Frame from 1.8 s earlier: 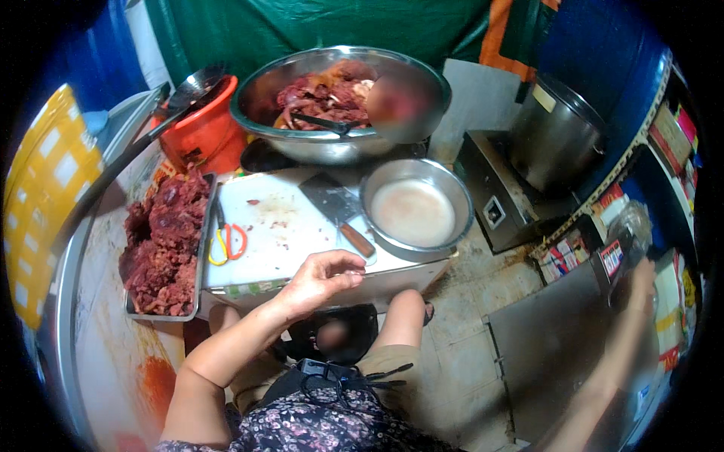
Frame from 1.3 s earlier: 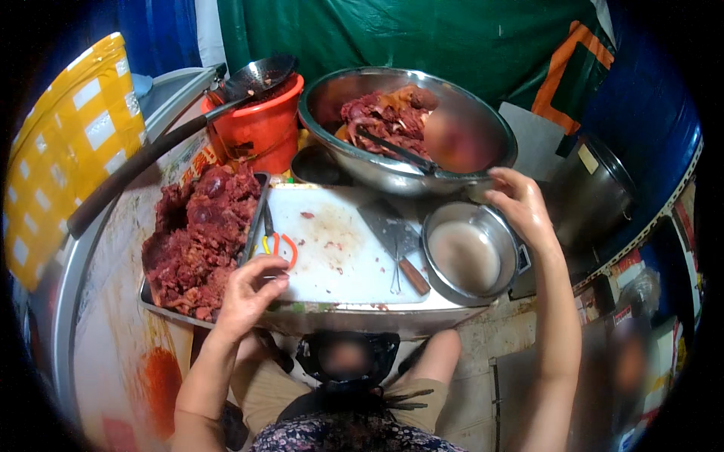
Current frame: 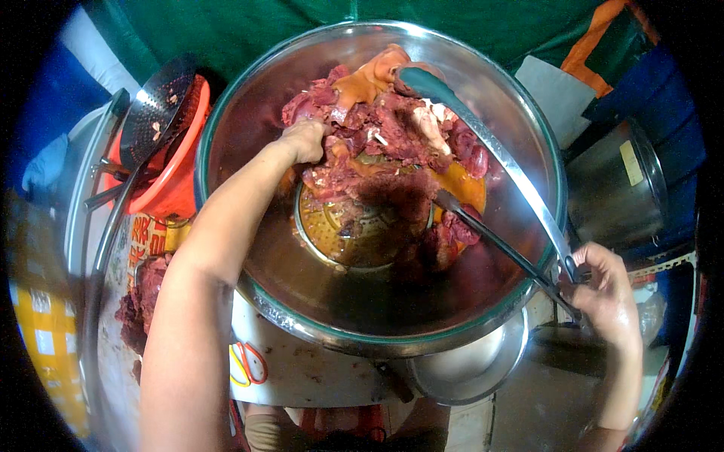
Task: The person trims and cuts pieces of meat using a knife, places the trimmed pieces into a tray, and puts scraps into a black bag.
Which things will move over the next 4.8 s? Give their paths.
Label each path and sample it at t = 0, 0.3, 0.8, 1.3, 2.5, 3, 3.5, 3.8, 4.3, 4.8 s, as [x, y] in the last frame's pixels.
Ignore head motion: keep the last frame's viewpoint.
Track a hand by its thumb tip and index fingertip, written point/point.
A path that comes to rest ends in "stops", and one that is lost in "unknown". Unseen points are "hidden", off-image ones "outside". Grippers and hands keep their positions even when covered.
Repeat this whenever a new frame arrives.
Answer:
pig snout meat piece: [362, 181] [346, 192] [349, 182] [309, 131] [145, 245] [158, 288] [216, 282] [264, 298] [278, 313] [288, 323]
long metal tongs with green tips: [515, 209] [513, 212] [510, 213] [556, 203] [499, 217] [440, 232] [386, 243] [386, 243] hidden hidden
large steel basin of meat: [381, 186] [386, 187] [391, 190] [382, 181] [393, 171] [380, 166] stops
thin metal tweezers: [377, 376] [377, 376] [377, 376] [377, 376] [377, 376] [377, 376] [377, 376] [377, 376] [374, 361] hidden
left hand: [320, 154]/[326, 138] [310, 184]/[318, 170] [330, 142]/[332, 134] [297, 60]/[287, 55] [43, 194]/[44, 164] [88, 258]/[98, 240] [183, 278]/[183, 267] [231, 301]/[228, 294] [271, 329]/[267, 320] [286, 342]/[269, 324]
right hand: [570, 298]/[571, 274] [557, 308]/[560, 285] [570, 319]/[564, 289] [582, 327]/[586, 282] [525, 356]/[548, 337] [504, 316]/[527, 289] [299, 397]/[296, 391] [243, 351]/[244, 342] [365, 382]/[365, 380] [428, 357]/[428, 351]

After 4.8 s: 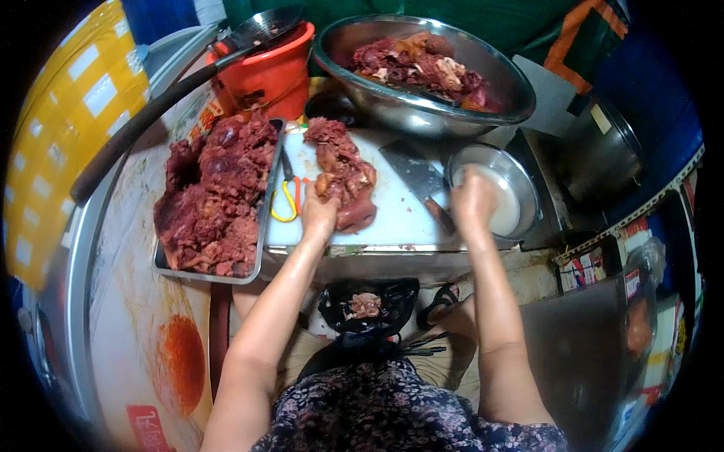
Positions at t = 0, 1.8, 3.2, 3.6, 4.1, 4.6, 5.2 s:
pig snout meat piece: [342, 175] [338, 159] [341, 173] [340, 176] [337, 173] [344, 182] [341, 182]
cleaver with wooden handle: [419, 179] [417, 200] [415, 200] [389, 177] [400, 190] [388, 174] [375, 164]
left hand: [335, 195]/[321, 180] [380, 215]/[379, 202] [369, 231]/[373, 219] [370, 235]/[372, 224] [360, 232]/[346, 209] [326, 157]/[320, 148] [319, 160]/[318, 158]
right hand: [465, 186]/[463, 183] [439, 240]/[449, 231] [423, 211]/[437, 211] [402, 193]/[404, 190] [410, 203]/[420, 201] [393, 173]/[403, 176] [370, 166]/[376, 164]

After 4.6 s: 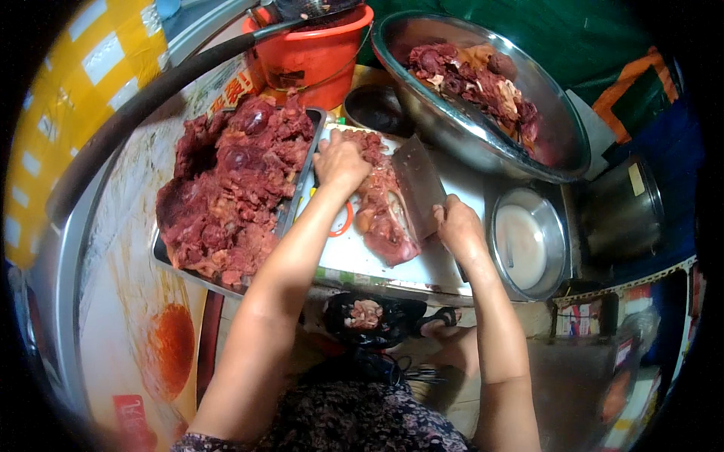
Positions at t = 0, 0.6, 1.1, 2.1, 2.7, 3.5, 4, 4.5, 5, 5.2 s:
cleaver with wooden handle: [421, 190] [409, 175] [400, 168] [445, 211] [472, 232] stops
left hand: [367, 167]/[361, 154] [358, 169]/[356, 165] [358, 168]/[355, 163] [404, 148]/[407, 141] [405, 166]/[402, 157] [360, 316]/[357, 314] [361, 300]/[365, 290] [408, 200]/[407, 194] [379, 309]/[374, 311] [364, 310]/[362, 311]
right hand: [438, 206]/[446, 210] [414, 190]/[419, 187] [420, 194]/[419, 191] [456, 249]/[468, 246] [430, 191]/[435, 188] [432, 187]/[431, 179] [419, 310]/[418, 311] [451, 256]/[447, 248] [427, 201]/[431, 201] [443, 201]/[447, 206]

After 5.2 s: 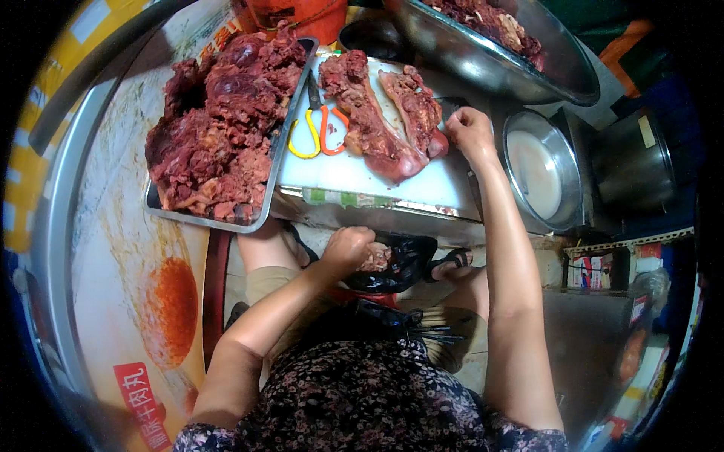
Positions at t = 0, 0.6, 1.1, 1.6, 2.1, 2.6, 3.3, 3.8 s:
pig snout meat piece: [382, 118] [382, 118] [381, 117] [382, 118] [382, 118] [382, 118] [385, 127] [387, 134]
left hand: [368, 244]/[366, 245] [374, 204]/[376, 192] [346, 200]/[347, 194] [357, 154]/[360, 143] [369, 220]/[371, 215] [379, 227]/[388, 218] [388, 74]/[390, 67] [406, 86]/[400, 72]
right hand: [445, 122]/[449, 128] [433, 234]/[427, 225] [439, 127]/[431, 117] [450, 133]/[450, 135] [434, 211]/[433, 214] [449, 133]/[445, 130] [438, 89]/[437, 88] [404, 81]/[404, 79]

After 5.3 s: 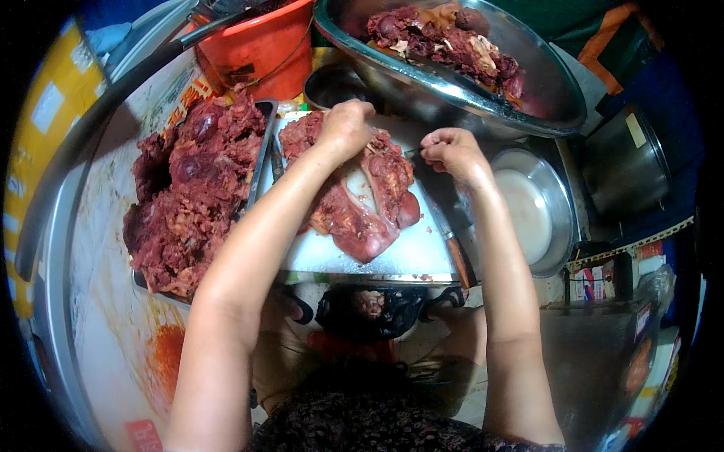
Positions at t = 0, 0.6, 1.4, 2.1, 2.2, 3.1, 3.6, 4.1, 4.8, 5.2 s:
pig snout meat piece: [360, 190] [358, 190] [358, 189] [344, 185] [344, 185] [344, 185] [344, 185] [344, 185] [360, 190] [363, 190]
small meat scrap: hidden hidden [427, 150] [438, 194] [436, 211] hidden hidden hidden hidden hidden
left hand: [368, 128]/[372, 115] [357, 145]/[356, 140] [372, 142]/[367, 133] [441, 206]/[439, 184] [437, 213]/[432, 209] [203, 296]/[203, 285] [245, 265]/[245, 249] [320, 214]/[326, 199] [377, 138]/[381, 130] [372, 133]/[370, 127]
right hand: [424, 151]/[424, 149] [397, 137]/[400, 134] [439, 144]/[430, 143] [444, 197]/[442, 197] [442, 207]/[440, 206] [439, 259]/[442, 256] [406, 320]/[402, 317] [383, 313]/[376, 307] [393, 143]/[395, 130] [403, 133]/[401, 131]

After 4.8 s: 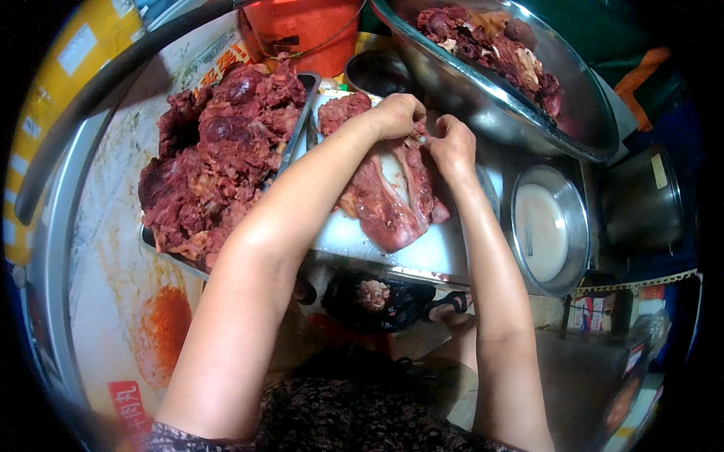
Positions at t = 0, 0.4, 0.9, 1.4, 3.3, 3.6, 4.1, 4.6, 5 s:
left hand: [415, 129]/[419, 123] [411, 124]/[409, 117] [403, 123]/[414, 120] [405, 128]/[406, 119] [409, 129]/[405, 120] [401, 113]/[399, 115] [407, 129]/[409, 116] [392, 98]/[394, 98] [392, 163]/[396, 162]
right hand: [431, 137]/[434, 124] [442, 129]/[439, 127] [451, 129]/[448, 120] [400, 145]/[405, 133] [459, 219]/[453, 212] [416, 312]/[410, 307] [402, 311]/[389, 302] [404, 138]/[418, 132] [420, 138]/[421, 133]

